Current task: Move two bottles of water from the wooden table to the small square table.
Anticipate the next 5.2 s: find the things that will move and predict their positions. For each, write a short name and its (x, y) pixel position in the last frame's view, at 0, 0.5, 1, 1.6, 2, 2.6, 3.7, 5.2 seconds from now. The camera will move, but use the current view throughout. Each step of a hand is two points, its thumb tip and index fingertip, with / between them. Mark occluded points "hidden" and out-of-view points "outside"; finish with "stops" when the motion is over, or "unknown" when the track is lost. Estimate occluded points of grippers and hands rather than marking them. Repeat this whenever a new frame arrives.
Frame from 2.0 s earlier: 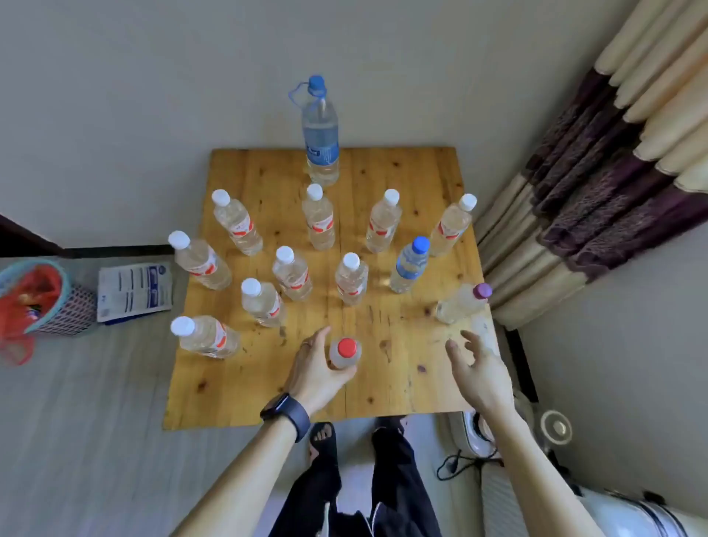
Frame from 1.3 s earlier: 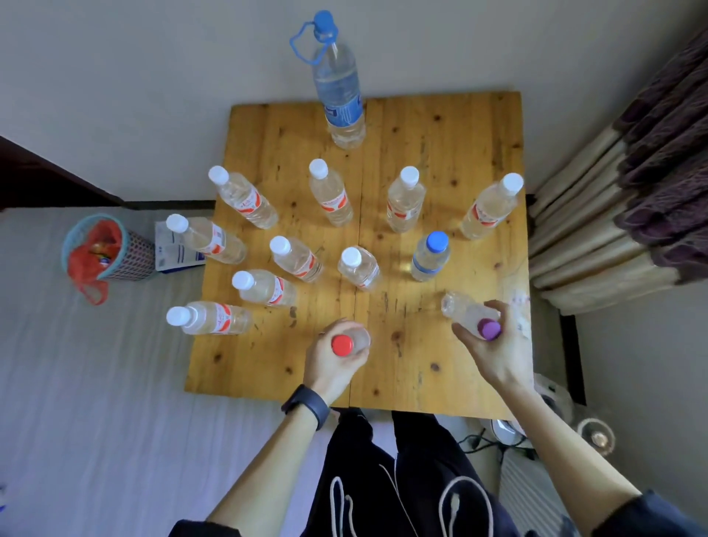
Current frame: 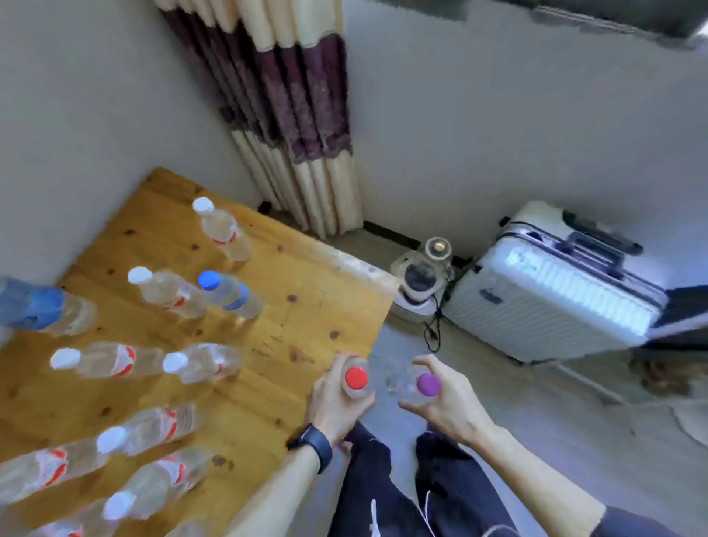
red-capped water bottle: (356, 378) outside outside hidden hidden hidden hidden hidden
purple-capped water bottle: (413, 384) outside outside hidden hidden hidden hidden hidden
left hand: (376, 395)/(360, 358) outside outside unknown
right hand: (401, 404)/(412, 370) outside outside unknown

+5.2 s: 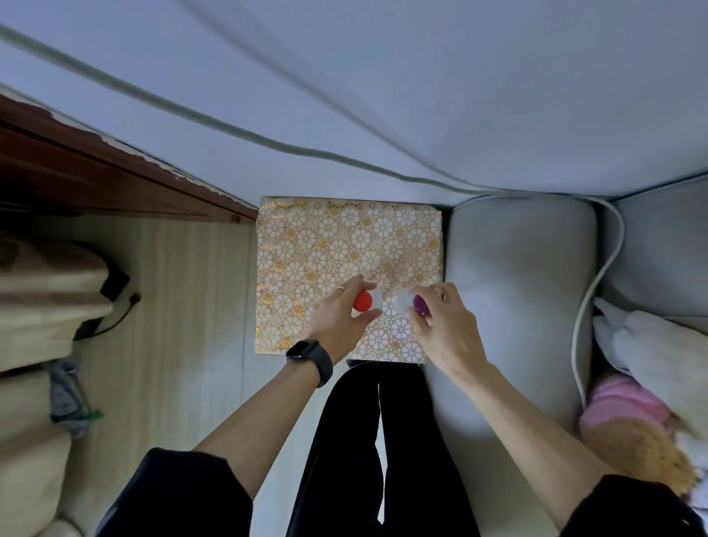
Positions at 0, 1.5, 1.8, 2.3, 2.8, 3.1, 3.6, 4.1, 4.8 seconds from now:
red-capped water bottle: (366, 300) (393, 207) (395, 211) (395, 211) hidden hidden hidden hidden hidden
purple-capped water bottle: (414, 303) (432, 203) (432, 210) (432, 210) hidden hidden hidden hidden hidden
left hand: (380, 308)/(374, 287) (403, 236)/(378, 199) (375, 318)/(349, 275) outside/(39, 516) outside unknown
right hand: (410, 311)/(412, 298) (424, 229)/(442, 196) (396, 309)/(394, 287) outside/(89, 503) outside unknown

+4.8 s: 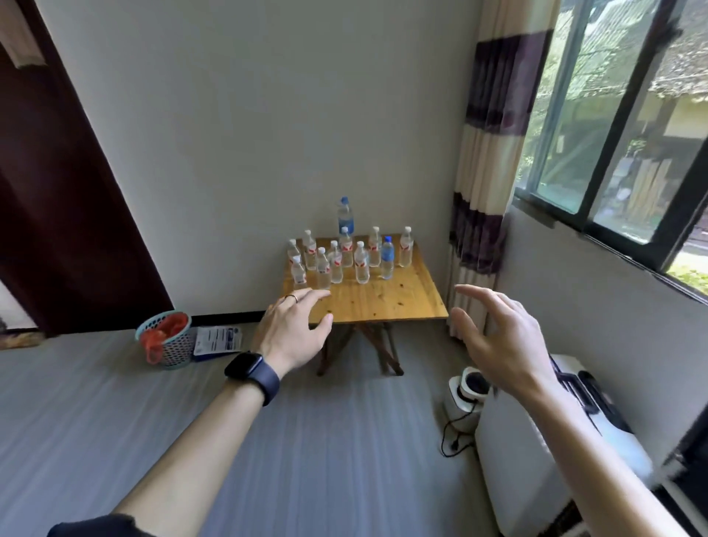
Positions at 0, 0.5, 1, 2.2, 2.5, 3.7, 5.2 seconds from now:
white-capped water bottle with red label: (362, 264) (362, 264) (362, 264) (363, 262) (362, 275) (367, 282) outside
small blue-capped water bottle: (387, 258) (387, 258) (387, 258) (387, 259) (384, 275) (394, 285) outside
left hand: (330, 317)/(329, 298) (338, 248)/(336, 238) (354, 242)/(354, 237) (366, 247)/(362, 247) (366, 258)/(358, 257) (372, 269)/(367, 265) outside
right hand: (455, 315)/(456, 289) (400, 237)/(400, 227) (391, 238)/(392, 232) (381, 245)/(383, 244) (377, 260)/(378, 258) (385, 268)/(391, 266) outside

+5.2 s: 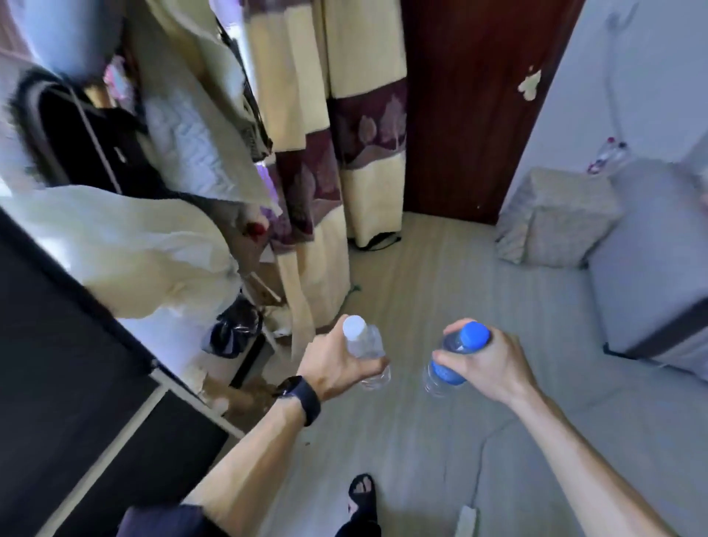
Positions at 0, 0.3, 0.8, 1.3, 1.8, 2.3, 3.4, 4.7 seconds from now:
white-capped water bottle with red label: (365, 352) (436, 229) (552, 157) (592, 113) (642, 95) (667, 94) (622, 134) (622, 132)
small blue-capped water bottle: (455, 359) (510, 250) (608, 167) (641, 119) (685, 101) (700, 95) (635, 136) (633, 132)
left hand: (389, 358)/(362, 337) (444, 260)/(422, 247) (548, 192)/(533, 182) (588, 144)/(572, 139) (635, 127)/(622, 123) (657, 126)/(638, 125) (618, 163)/(607, 159) (614, 158)/(600, 155)
right hand: (434, 355)/(445, 340) (490, 268)/(504, 257) (582, 192)/(593, 190) (620, 142)/(627, 145) (663, 127)/(673, 124) (675, 117)/(679, 123) (622, 158)/(621, 160) (616, 153)/(621, 150)

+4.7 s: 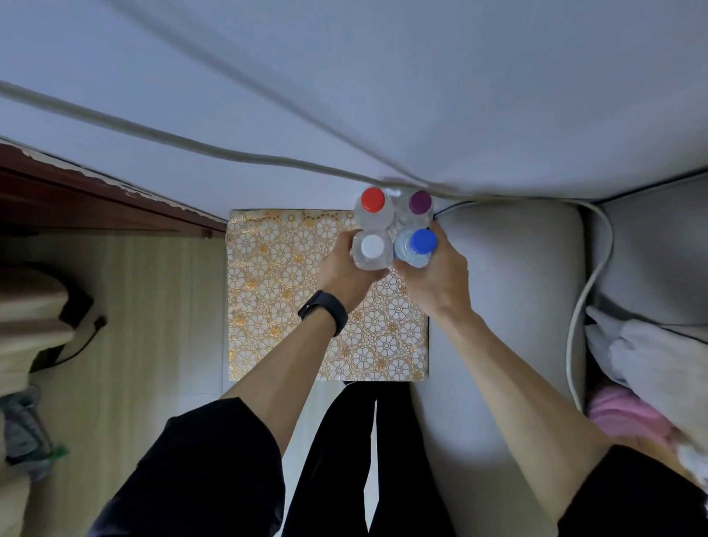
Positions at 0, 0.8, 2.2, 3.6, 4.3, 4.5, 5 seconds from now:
white-capped water bottle with red label: (372, 249) (376, 248) outside hidden hidden hidden hidden
small blue-capped water bottle: (415, 246) (417, 248) outside hidden hidden hidden hidden
left hand: (388, 268)/(362, 233) (387, 268)/(360, 221) outside unknown
right hand: (391, 259)/(414, 224) (390, 267)/(419, 218) outside unknown

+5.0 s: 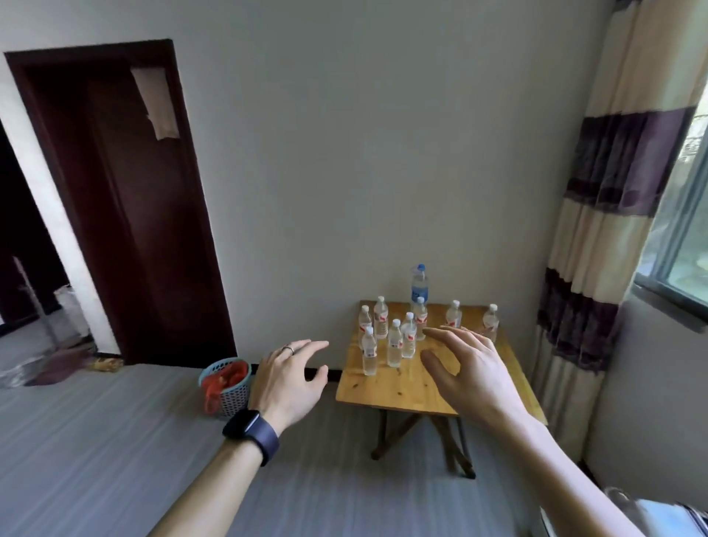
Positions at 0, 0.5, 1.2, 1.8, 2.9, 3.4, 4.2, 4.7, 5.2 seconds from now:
white-capped water bottle with red label: (370, 351) (370, 351) (370, 351) (368, 348) (364, 361) (369, 360) (549, 533) outside hidden
white-capped water bottle with red label: (395, 343) (395, 343) (395, 343) (394, 344) (391, 360) (400, 370) outside outside hidden
left hand: (324, 368)/(327, 344) (349, 339)/(351, 328) (372, 344)/(365, 339) (372, 327)/(364, 329) (372, 345)/(367, 335) (377, 343)/(370, 337) (546, 511)/(560, 496) outside unknown
right hand: (424, 352)/(426, 327) (402, 330)/(404, 320) (400, 337)/(402, 331) (392, 323)/(396, 321) (377, 339)/(390, 334) (388, 345)/(400, 342) outside outside unknown

